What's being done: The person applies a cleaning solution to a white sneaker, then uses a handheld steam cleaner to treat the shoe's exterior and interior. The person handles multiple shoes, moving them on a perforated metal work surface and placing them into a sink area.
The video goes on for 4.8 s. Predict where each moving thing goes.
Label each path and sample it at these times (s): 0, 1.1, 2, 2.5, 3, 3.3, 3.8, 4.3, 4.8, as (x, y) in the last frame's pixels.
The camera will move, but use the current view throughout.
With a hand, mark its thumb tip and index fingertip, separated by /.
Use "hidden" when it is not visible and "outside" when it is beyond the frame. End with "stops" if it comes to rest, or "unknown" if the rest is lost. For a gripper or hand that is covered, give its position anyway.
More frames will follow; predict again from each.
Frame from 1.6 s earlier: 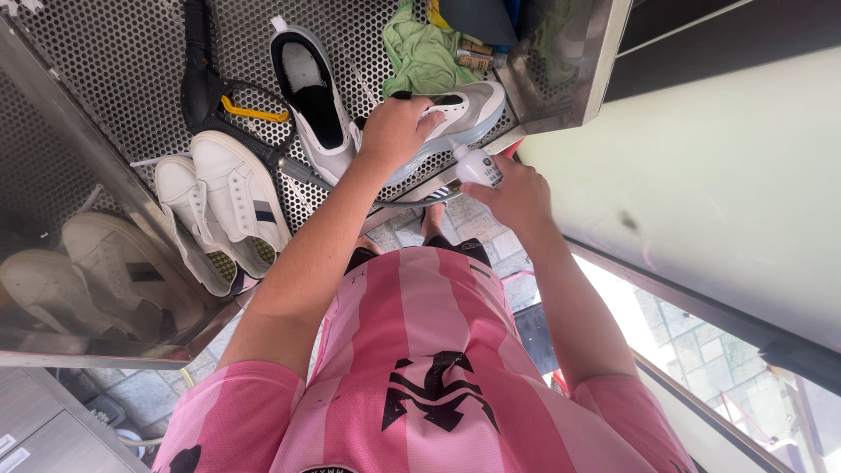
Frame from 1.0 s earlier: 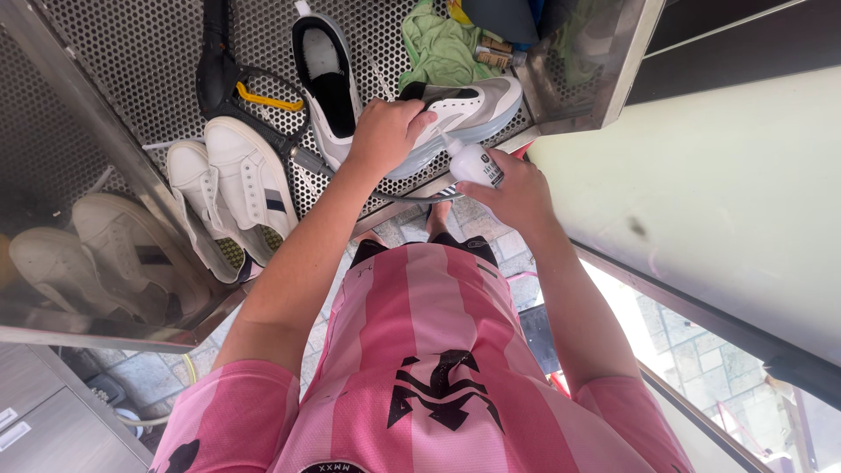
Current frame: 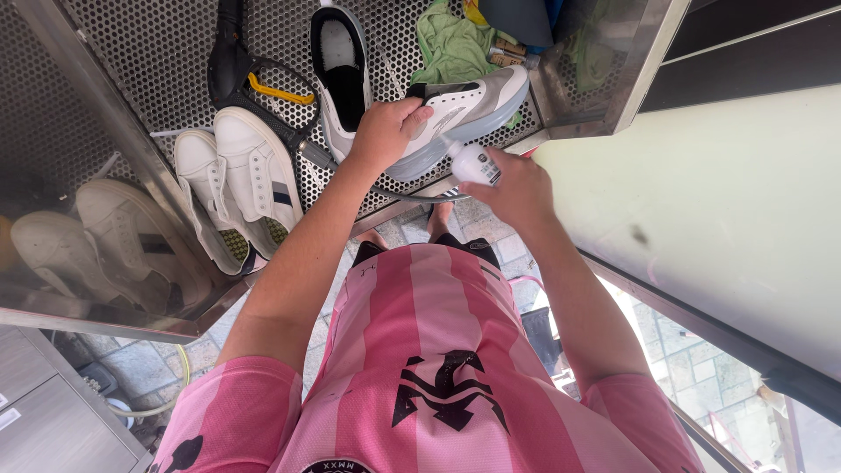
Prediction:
white squeeze bottle: (474, 164) (458, 168) (457, 169) (438, 170) (445, 172) (448, 173) (455, 184) (532, 207) (577, 165)
white and grey sneaker with blue sole: (456, 118) (454, 118) (455, 113) (459, 116) (465, 120) (469, 120) (475, 123) (500, 141) (513, 125)
left hand: (432, 109)/(421, 118) (400, 163)/(400, 109) (406, 160)/(395, 98) (412, 166)/(397, 97) (415, 164)/(391, 136) (414, 164)/(394, 146) (423, 167)/(415, 115) (475, 198)/(431, 170) (505, 165)/(436, 121)
right hand: (461, 189)/(486, 150) (445, 195)/(471, 155) (443, 195)/(470, 152) (423, 195)/(454, 152) (430, 198)/(464, 158) (430, 197)/(463, 153) (439, 208)/(472, 168) (522, 218)/(528, 187) (569, 192)/(571, 136)

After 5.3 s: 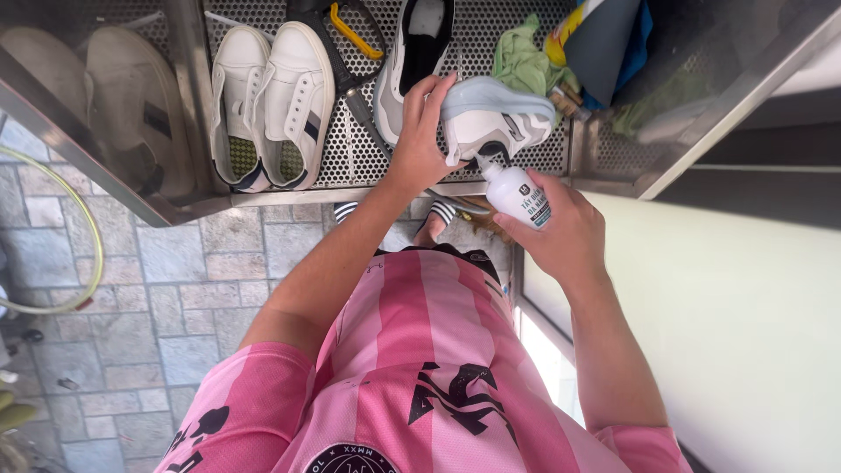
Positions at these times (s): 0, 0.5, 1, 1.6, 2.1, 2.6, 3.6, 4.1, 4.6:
white squeeze bottle: (516, 196) (468, 195) (487, 187) (497, 183) (487, 184) (479, 187) (504, 194) (493, 168) (494, 163)
white and grey sneaker with blue sole: (494, 121) (454, 112) (469, 109) (467, 112) (465, 116) (465, 114) (389, 16) outside outside
left hand: (471, 164)/(452, 75) (447, 158)/(437, 64) (443, 156)/(435, 60) (434, 160)/(422, 69) (430, 164)/(419, 73) (432, 159)/(421, 71) (342, 37)/(311, 29) outside outside
right hand: (496, 219)/(529, 172) (447, 216)/(489, 178) (465, 205)/(505, 173) (475, 202)/(514, 172) (464, 204)/(501, 172) (456, 206)/(493, 173) (493, 194)/(514, 174) (487, 165)/(498, 154) (489, 158)/(497, 151)

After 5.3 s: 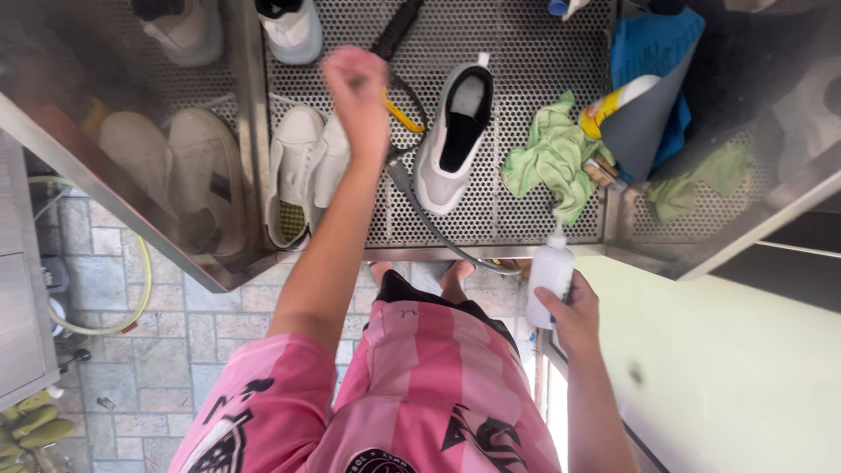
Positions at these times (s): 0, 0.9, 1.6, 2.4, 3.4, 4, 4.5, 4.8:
white squeeze bottle: (551, 280) (550, 242) (510, 223) (495, 227) (509, 234) (501, 241) (496, 250) (494, 249)
white and grey sneaker with blue sole: (455, 137) (477, 173) (481, 177) (490, 176) (485, 178) stops
left hand: (370, 63)/(359, 56) (458, 173)/(458, 174) (455, 174)/(455, 161) (458, 177)/(463, 163) (463, 173)/(463, 163) (463, 170)/(464, 166) (468, 172)/(467, 171) (469, 173)/(467, 175)
right hand: (539, 289)/(550, 266) (537, 261)/(556, 226) (495, 232)/(524, 213) (482, 244)/(511, 214) (496, 252)/(525, 225) (490, 259)/(520, 231) (485, 268)/(515, 237) (484, 269)/(513, 238)

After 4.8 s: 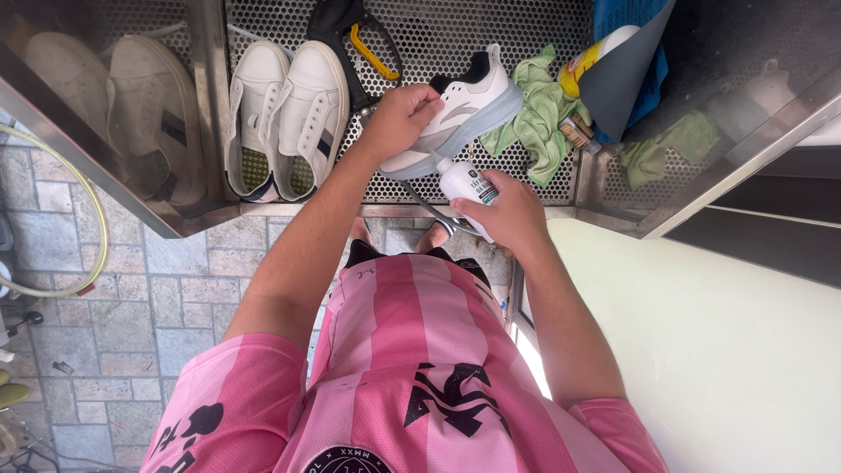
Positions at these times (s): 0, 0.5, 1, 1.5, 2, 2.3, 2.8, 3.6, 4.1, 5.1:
white squeeze bottle: (467, 188) (493, 181) (499, 171) (495, 160) (494, 145) (496, 173) (503, 177) (501, 184) (517, 196) (524, 206)
white and grey sneaker with blue sole: (457, 114) (450, 104) (451, 109) (446, 102) (445, 102) (447, 100) (453, 103) (463, 106) (479, 114) (486, 124)
left hand: (441, 104)/(439, 108) (457, 122)/(449, 124) (449, 116)/(448, 132) (442, 110)/(449, 121) (441, 109)/(447, 121) (443, 109)/(448, 123) (451, 108)/(455, 125) (471, 114)/(471, 124) (483, 137)/(484, 131) (443, 194)/(463, 163)
right hand: (455, 208)/(487, 177) (479, 204)/(513, 174) (490, 198)/(515, 161) (485, 189)/(509, 149) (480, 174)/(510, 137) (488, 199)/(510, 161) (492, 201)/(520, 168) (493, 209)/(519, 176) (505, 219)/(530, 181) (513, 225)/(538, 194)

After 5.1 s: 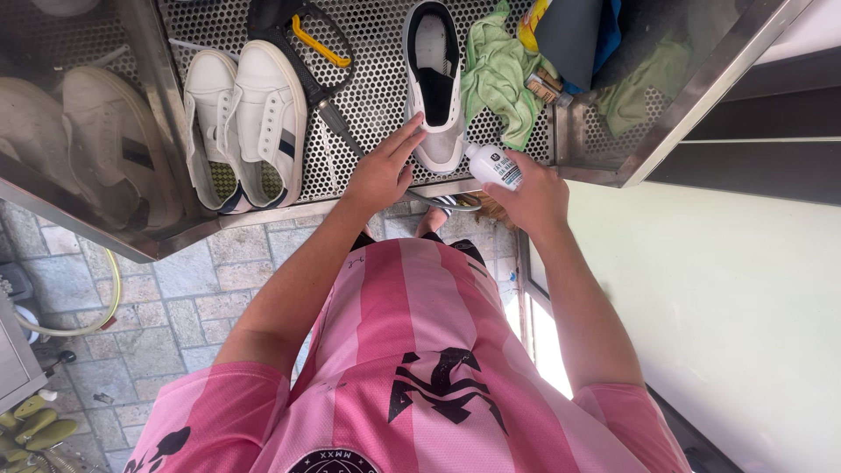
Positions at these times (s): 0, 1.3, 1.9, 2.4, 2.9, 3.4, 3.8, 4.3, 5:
white and grey sneaker with blue sole: (435, 87) (435, 87) (435, 87) (430, 101) (417, 115) (425, 117) stops
left hand: (410, 168)/(422, 133) (409, 167)/(415, 137) (406, 115)/(417, 78) (418, 122)/(414, 111) (413, 139)/(407, 134) (430, 146)/(423, 146) (432, 147)/(427, 142) (431, 130)/(414, 131) (429, 128)/(413, 130)
right hand: (485, 188)/(508, 152) (474, 188)/(498, 156) (475, 185)/(500, 159) (478, 188)/(506, 163) (482, 180)/(512, 158) (486, 176)/(517, 152) (482, 172)/(514, 151) (478, 185)/(511, 159) (477, 188)/(507, 161)

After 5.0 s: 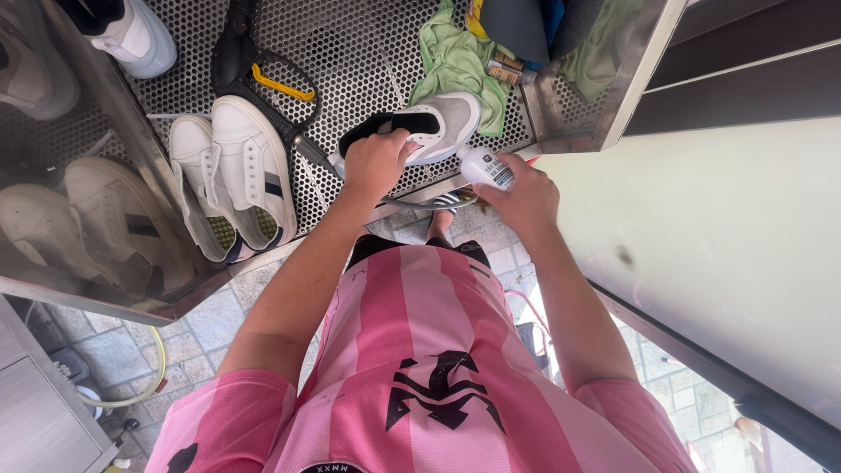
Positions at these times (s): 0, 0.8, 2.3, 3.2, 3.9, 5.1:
white squeeze bottle: (485, 168) (482, 174) (455, 185) (436, 194) (451, 188) (425, 184)
white and grey sneaker with blue sole: (414, 134) (415, 132) (414, 124) (407, 126) (404, 124) (400, 118)
left hand: (416, 143)/(402, 149) (418, 143)/(404, 145) (414, 126)/(408, 123) (406, 118)/(402, 113) (403, 111)/(398, 109) (367, 106)/(369, 102)
right hand: (476, 189)/(498, 156) (473, 195)/(496, 163) (451, 179)/(443, 186) (429, 192)/(427, 197) (446, 185)/(442, 192) (418, 185)/(419, 186)

